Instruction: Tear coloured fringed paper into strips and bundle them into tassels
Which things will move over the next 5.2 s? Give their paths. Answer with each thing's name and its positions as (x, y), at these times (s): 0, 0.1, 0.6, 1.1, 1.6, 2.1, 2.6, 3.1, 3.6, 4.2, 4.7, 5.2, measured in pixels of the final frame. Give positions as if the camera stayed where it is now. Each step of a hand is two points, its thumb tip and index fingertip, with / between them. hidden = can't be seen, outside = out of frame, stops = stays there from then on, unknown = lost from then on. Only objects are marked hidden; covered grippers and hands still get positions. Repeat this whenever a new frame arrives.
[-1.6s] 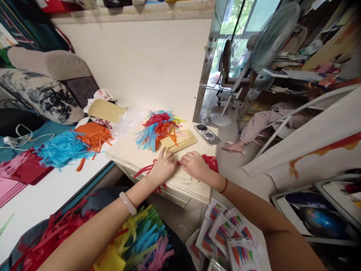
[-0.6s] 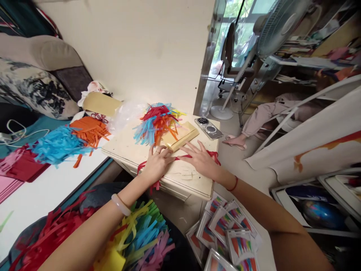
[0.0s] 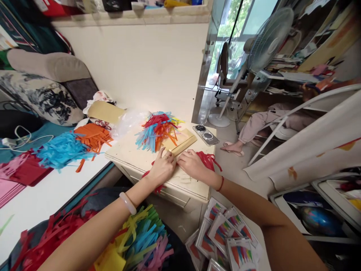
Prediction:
red paper tassel: (177, 162) (178, 163) (181, 166) (177, 166) (185, 163) (185, 188) (145, 199) (136, 207) (133, 206) (123, 236) (120, 228) (115, 210)
left hand: (175, 162)/(175, 166) (175, 164)/(175, 168) (171, 166)/(169, 169) (170, 164)/(173, 165) (180, 166)/(178, 169) (158, 169)/(165, 166) (121, 167)/(125, 169) (115, 170)/(122, 167) (107, 178)/(123, 166) (104, 198)/(118, 191) (104, 190)/(116, 184) (93, 183)/(110, 168)
right hand: (179, 164)/(179, 164) (179, 165)/(180, 167) (193, 163)/(195, 166) (193, 165)/(185, 165) (190, 163)/(192, 166) (165, 174)/(167, 184) (114, 185)/(121, 187) (109, 193)/(119, 198) (112, 193)/(120, 203) (107, 216)/(119, 228) (103, 208)/(109, 216) (102, 196)/(109, 204)

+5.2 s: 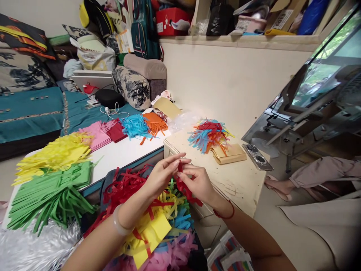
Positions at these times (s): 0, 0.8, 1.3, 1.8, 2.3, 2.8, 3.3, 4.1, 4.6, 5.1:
red paper tassel: (184, 187) (163, 186) (162, 185) (175, 189) (179, 189) (181, 199) (212, 128) (216, 134) stops
stack of red fringed paper: (125, 190) (125, 190) (125, 190) (125, 190) (125, 190) (125, 190) (125, 201) (145, 222) (141, 213) (142, 211)
stack of orange fringed paper: hidden hidden hidden hidden hidden hidden hidden (121, 205) (120, 178) (124, 179)
left hand: (180, 160)/(186, 155) (160, 154)/(164, 163) (159, 154)/(164, 162) (180, 174)/(185, 180) (183, 175)/(184, 177) (189, 173)/(188, 175) (128, 175)/(129, 179) (151, 257)/(158, 221) (140, 244)/(150, 215) (137, 242)/(146, 212)

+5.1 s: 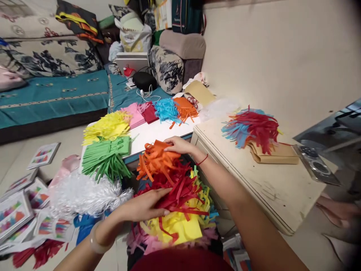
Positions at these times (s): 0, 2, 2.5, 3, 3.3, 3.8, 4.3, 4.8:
stack of red fringed paper: (172, 190) (146, 215) stops
stack of orange fringed paper: (158, 159) (145, 160) stops
stack of yellow fringed paper: (180, 224) (180, 224) (180, 224) (176, 212) (172, 181) (171, 176) (172, 173) (174, 173)
right hand: (164, 151)/(160, 149) (222, 205)/(217, 202) (216, 204)/(208, 200) (179, 187)/(177, 188) (173, 160)/(172, 159) (180, 180)/(177, 178) (173, 235)/(175, 232) (166, 201)/(169, 199)

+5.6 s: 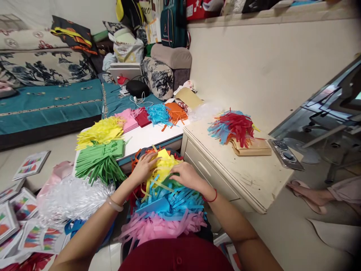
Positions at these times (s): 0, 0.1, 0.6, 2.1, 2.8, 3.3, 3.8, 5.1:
stack of yellow fringed paper: (162, 165) (162, 164) (162, 165) (144, 179) stops
stack of green fringed paper: (169, 183) (169, 178) (167, 181) (161, 164) (162, 164) (159, 162) stops
left hand: (157, 166)/(160, 158) (157, 165)/(160, 159) (156, 164)/(160, 158) (152, 159)/(148, 165) (153, 161)/(152, 157) (152, 161)/(151, 157) (154, 161)/(152, 157) (155, 162)/(154, 158)
right hand: (169, 178)/(167, 176) (173, 169)/(171, 169) (171, 182)/(170, 173) (161, 166)/(164, 161) (167, 159)/(166, 160) (159, 168)/(160, 167) (165, 167)/(164, 166) (161, 160)/(159, 161)

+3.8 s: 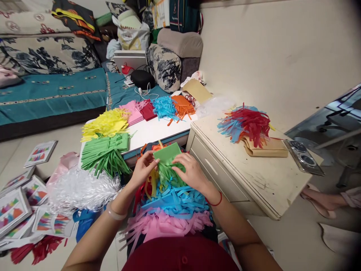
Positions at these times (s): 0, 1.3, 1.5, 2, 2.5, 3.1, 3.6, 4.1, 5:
stack of green fringed paper: (168, 160) (166, 159) (165, 160) (168, 169) (172, 170) (158, 175) (159, 180) (159, 187) (166, 175)
thin green fringed sheet: hidden hidden hidden hidden (185, 151) (219, 134) (216, 139) (215, 149) (251, 139)
left hand: (161, 159)/(158, 154) (162, 159)/(161, 156) (161, 161)/(162, 158) (160, 168)/(163, 164) (155, 180)/(156, 181) (131, 176)/(121, 175) unknown
right hand: (173, 166)/(172, 165) (168, 158)/(166, 159) (165, 163)/(160, 153) (172, 158)/(165, 155) (186, 137)/(180, 135) (235, 114)/(233, 117) (227, 124)/(230, 128) (224, 122)/(221, 125) (270, 120)/(266, 118)

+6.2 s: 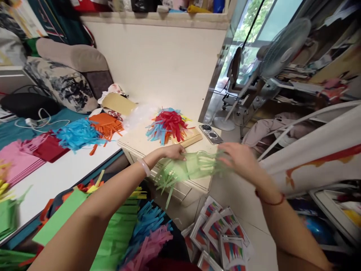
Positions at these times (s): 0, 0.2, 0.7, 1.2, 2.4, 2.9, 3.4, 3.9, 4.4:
thin green fringed sheet: (189, 166) (188, 165) (190, 165) (185, 164) (179, 160) (189, 160) (180, 160) (187, 165) (186, 164)
left hand: (186, 161)/(181, 159) (187, 159)/(188, 156) (187, 181)/(186, 177) (178, 172)/(181, 166) (168, 160)/(171, 156) (181, 166)/(184, 164) (165, 164)/(167, 164) (180, 171)/(183, 170) (176, 161)/(173, 164)
right hand: (218, 160)/(214, 152) (195, 174)/(191, 170) (223, 165)/(221, 155) (199, 174)/(188, 163) (189, 157)/(192, 160) (197, 156)/(197, 154) (190, 165)/(186, 165) (196, 169)/(193, 170) (198, 161)/(200, 165)

